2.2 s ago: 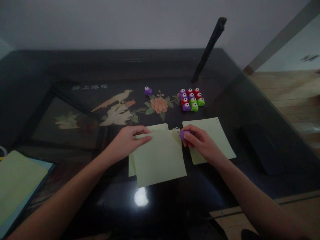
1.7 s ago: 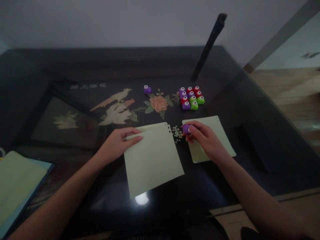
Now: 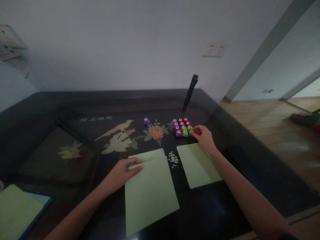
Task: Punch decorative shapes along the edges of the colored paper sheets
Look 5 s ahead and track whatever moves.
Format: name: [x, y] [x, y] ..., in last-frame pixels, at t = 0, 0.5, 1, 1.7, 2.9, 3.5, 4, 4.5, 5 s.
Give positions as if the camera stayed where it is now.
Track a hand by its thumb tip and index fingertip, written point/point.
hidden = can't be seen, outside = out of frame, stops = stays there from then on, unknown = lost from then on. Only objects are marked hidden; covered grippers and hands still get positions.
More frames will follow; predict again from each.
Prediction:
light green paper sheet: [150, 187] [151, 187] [151, 188] [152, 186] [156, 159] [192, 155] [203, 165] [201, 163] [201, 162]
left hand: [143, 166]/[144, 168] [144, 166]/[144, 169] [144, 166]/[143, 168] [143, 163]/[141, 164] [139, 159]/[137, 162] [173, 151]/[170, 160] [186, 160]/[181, 170] [187, 191]/[192, 188] [187, 192]/[193, 188]
right hand: [190, 132]/[193, 131] [189, 134]/[187, 138] [190, 133]/[188, 137] [178, 143]/[176, 148] [171, 153]/[173, 153] [204, 149]/[205, 148] [214, 157]/[213, 155] [213, 156]/[212, 155] [213, 156]/[212, 151]

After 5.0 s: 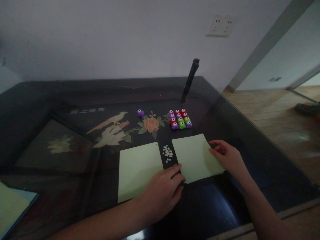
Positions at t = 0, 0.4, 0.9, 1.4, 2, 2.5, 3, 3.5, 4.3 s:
light green paper sheet: [141, 169] [141, 169] [141, 169] [141, 169] [141, 169] [140, 171] [134, 167] [130, 150] [131, 159]
left hand: [181, 188]/[186, 183] [180, 187]/[186, 183] [182, 186]/[190, 181] [165, 171]/[173, 166] [128, 165]/[125, 153] [128, 166]/[126, 152] [123, 151]/[124, 145] [121, 145]/[123, 147] [122, 148]/[119, 155]
right hand: [210, 150]/[210, 145] [210, 150]/[209, 147] [212, 147]/[210, 147] [213, 145]/[211, 144] [158, 151]/[158, 143] [157, 153]/[157, 147] [155, 145]/[155, 140] [153, 138]/[155, 138] [150, 117]/[151, 121]

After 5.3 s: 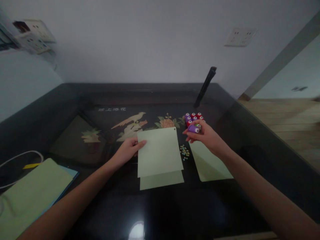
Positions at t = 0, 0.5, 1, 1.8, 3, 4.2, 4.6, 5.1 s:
purple craft punch: [194, 129] [194, 152] [192, 153] [191, 154] [189, 155] [189, 152] [190, 151] [190, 149]
light green paper sheet: [159, 151] [166, 171] [165, 173] [166, 175] [167, 177] hidden [171, 169] [170, 169]
left hand: [148, 142]/[143, 149] [152, 159]/[143, 168] [151, 161]/[142, 172] [152, 163]/[144, 173] [153, 165]/[146, 175] unknown
right hand: [185, 133]/[190, 127] [189, 159]/[186, 147] [190, 156]/[187, 152] [189, 158]/[187, 153] [186, 160]/[186, 155] [187, 157]/[185, 153] [187, 154]/[186, 150] [187, 154]/[186, 148]

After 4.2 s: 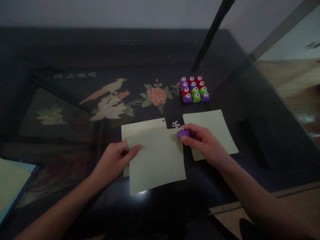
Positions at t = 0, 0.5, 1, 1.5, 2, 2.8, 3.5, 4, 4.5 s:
purple craft punch: [183, 135] [184, 132] [184, 130] [187, 127] [190, 125] [209, 123] [172, 103] stops
light green paper sheet: hidden [158, 155] [158, 154] [156, 153] [147, 149] [160, 152] [150, 139] [155, 141] [206, 132]
right hand: [180, 138]/[178, 133] [180, 134]/[178, 128] [181, 134]/[179, 126] [184, 129]/[180, 122] [188, 126]/[183, 120] [198, 125]/[200, 125] [168, 106]/[169, 104] [176, 118]/[176, 118] [221, 120]/[219, 114]

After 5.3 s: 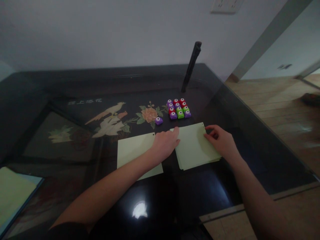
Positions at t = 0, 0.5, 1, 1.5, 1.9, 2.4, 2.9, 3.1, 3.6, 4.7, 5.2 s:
purple craft punch: [159, 121] [159, 121] [159, 121] [159, 121] [159, 121] [159, 121] [169, 133] [171, 139] [168, 141] [167, 144] [167, 144]
light green paper sheet: [138, 157] [138, 157] [138, 157] [139, 159] [134, 157] [134, 159] [135, 159] [139, 165] stops
left hand: [178, 140]/[177, 135] [135, 138]/[135, 137] [125, 152]/[120, 139] [125, 154]/[123, 146] [121, 148]/[123, 141] [122, 148]/[126, 145] [122, 148]/[127, 145] [126, 151]/[130, 149] [128, 152]/[127, 156] [128, 153]/[118, 162] [128, 153]/[118, 161]
right hand: [205, 135]/[205, 131] [197, 135]/[195, 134] [153, 141]/[153, 132] [153, 143]/[153, 136] [149, 140]/[150, 130] [160, 125]/[157, 120] [165, 140]/[166, 130] [166, 146]/[167, 136] [167, 142]/[164, 136] [164, 147]/[163, 142] [164, 146]/[163, 143]

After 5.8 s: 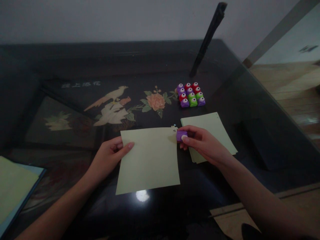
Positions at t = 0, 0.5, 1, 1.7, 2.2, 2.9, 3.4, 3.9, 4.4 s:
light green paper sheet: [149, 159] [150, 160] [150, 161] [152, 162] [152, 163] [152, 163] [154, 159] stops
left hand: [135, 145]/[128, 153] [136, 146]/[136, 147] [136, 146]/[127, 154] [138, 147]/[133, 153] [138, 147]/[134, 153] [138, 148]/[130, 156] [139, 147]/[136, 153] [141, 148]/[140, 149] [140, 146]/[138, 149]
right hand: [179, 139]/[177, 134] [178, 141]/[176, 134] [176, 143]/[176, 134] [175, 144]/[175, 135] [175, 142]/[175, 134] [175, 143]/[175, 134] [176, 140]/[175, 133] [174, 139]/[174, 131] [175, 137]/[175, 130]

